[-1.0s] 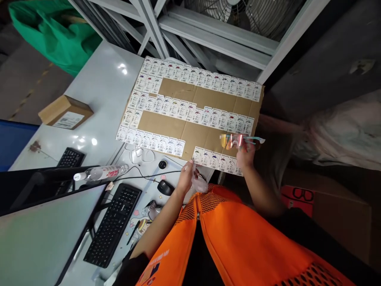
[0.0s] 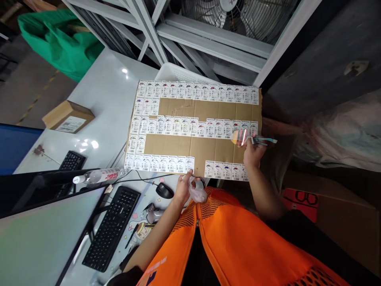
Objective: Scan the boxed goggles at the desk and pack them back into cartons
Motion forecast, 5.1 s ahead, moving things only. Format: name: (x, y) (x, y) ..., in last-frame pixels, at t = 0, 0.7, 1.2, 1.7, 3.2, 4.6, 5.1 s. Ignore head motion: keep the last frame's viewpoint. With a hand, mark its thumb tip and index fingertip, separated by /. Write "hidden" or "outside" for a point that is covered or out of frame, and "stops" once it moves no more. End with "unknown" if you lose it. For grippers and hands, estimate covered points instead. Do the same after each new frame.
mirrored sports goggles: (249, 138) (240, 144) (227, 156) (212, 170) (199, 160) (201, 160) (204, 160)
pale pink cleaning cloth: (197, 191) (192, 191) (194, 188) (191, 179) (188, 179) (191, 181) (188, 188)
left hand: (193, 170)/(192, 178) (187, 173)/(194, 181) (203, 186)/(200, 181) (199, 176)/(198, 169) (190, 166)/(189, 169) (195, 164)/(193, 169) (193, 173)/(187, 161)
right hand: (247, 136)/(250, 138) (241, 139)/(242, 144) unknown

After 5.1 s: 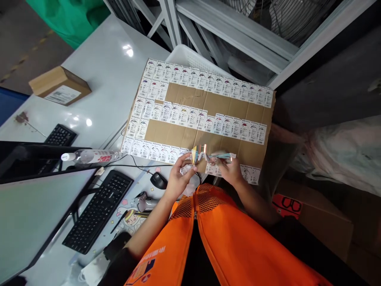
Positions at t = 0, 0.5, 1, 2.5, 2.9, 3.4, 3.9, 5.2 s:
mirrored sports goggles: (210, 156) (198, 157) (192, 166) (192, 180) (199, 176) (202, 171) (203, 170) (183, 167)
pale pink cleaning cloth: (190, 182) (177, 167) (169, 170) (181, 202) (188, 192) (189, 183) (190, 182) (173, 184)
left hand: (197, 167)/(191, 154) (188, 168)/(181, 146) (180, 176)/(174, 152) (186, 182)/(187, 170) (194, 177)/(195, 174) (197, 172)/(195, 170) (197, 170)/(197, 168) (177, 165)/(178, 162)
right hand: (212, 158)/(210, 157) (201, 157)/(200, 152) (195, 162)/(191, 158) (197, 181)/(207, 185) (206, 175)/(210, 181) (211, 171)/(210, 175) (216, 170)/(213, 173) (223, 156)/(212, 159)

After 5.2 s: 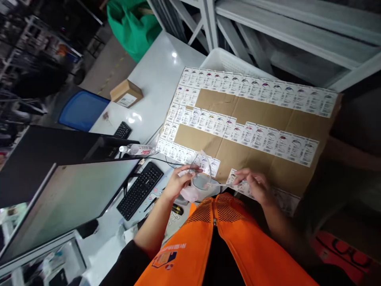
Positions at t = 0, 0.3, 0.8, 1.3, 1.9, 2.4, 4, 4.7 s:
mirrored sports goggles: (204, 176) (201, 183) (189, 178) (178, 167) (165, 139) (174, 123) (146, 145) (160, 143)
pale pink cleaning cloth: (192, 191) (186, 196) (174, 193) (155, 184) (143, 142) (154, 131) (148, 155) (156, 154)
left hand: (197, 173)/(199, 170) (193, 180)/(195, 176) (179, 183)/(184, 178) (161, 176)/(167, 172) (147, 145)/(155, 136) (155, 134)/(157, 130) (139, 138)/(144, 148) (155, 143)/(157, 151)
right hand: (247, 175)/(235, 174) (230, 170)/(227, 164) (199, 183)/(202, 187) (197, 171)/(202, 174) (179, 142)/(183, 142) (184, 127)/(191, 131) (164, 144)/(157, 138) (163, 140)/(158, 136)

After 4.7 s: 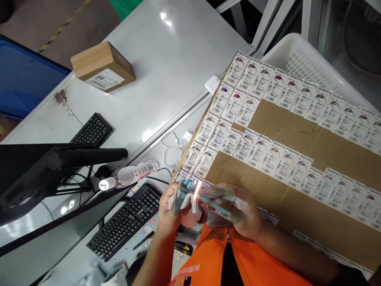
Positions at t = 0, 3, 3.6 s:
cardboard sheet with barcode labels: (295, 167) (299, 160) (322, 210)
mirrored sports goggles: (201, 199) (208, 203) (166, 237)
pale pink cleaning cloth: (189, 216) (198, 266) outside
left hand: (188, 193)/(184, 200) (196, 227)/(197, 231) (163, 267)/(176, 242)
right hand: (218, 205)/(209, 197) (352, 175)/outside outside/(256, 274)

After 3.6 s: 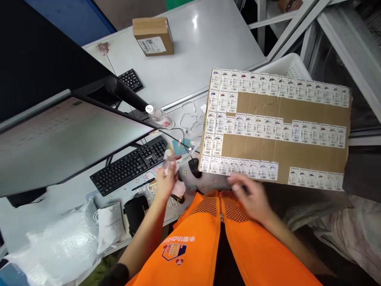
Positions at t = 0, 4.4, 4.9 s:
mirrored sports goggles: (177, 150) (147, 195) (140, 201)
pale pink cleaning cloth: (177, 188) (144, 240) (138, 247)
gray handheld barcode scanner: hidden (222, 151) (196, 174)
left hand: (175, 160)/(180, 162) (136, 216)/(150, 212) (129, 220)/(147, 214)
right hand: (236, 185)/(232, 176) (219, 135)/(218, 150) (192, 173)/(203, 172)

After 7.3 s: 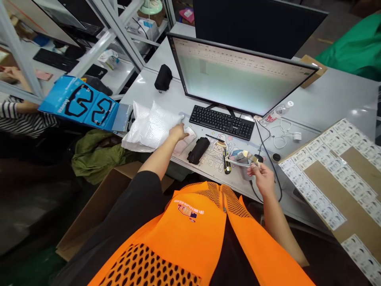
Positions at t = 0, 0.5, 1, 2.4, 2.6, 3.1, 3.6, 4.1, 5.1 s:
mirrored sports goggles: (243, 158) (229, 132) (215, 138) (207, 142) (204, 146) (207, 147) (201, 150) (204, 149) (199, 146)
pale pink cleaning cloth: (185, 139) (187, 138) (191, 143) (186, 150) (188, 151) (184, 155) (185, 156) (191, 153) (192, 149)
left hand: (192, 133)/(185, 125) (190, 148)/(195, 131) (193, 153)/(199, 135) (189, 143)/(188, 146) (190, 143)/(191, 146) (190, 144)/(195, 144) (193, 146)/(196, 150) (192, 143)/(192, 149) (193, 142)/(193, 145)
right hand: (251, 163)/(251, 166) (242, 143)/(244, 144) (221, 145)/(225, 151) (212, 149)/(217, 156) unknown

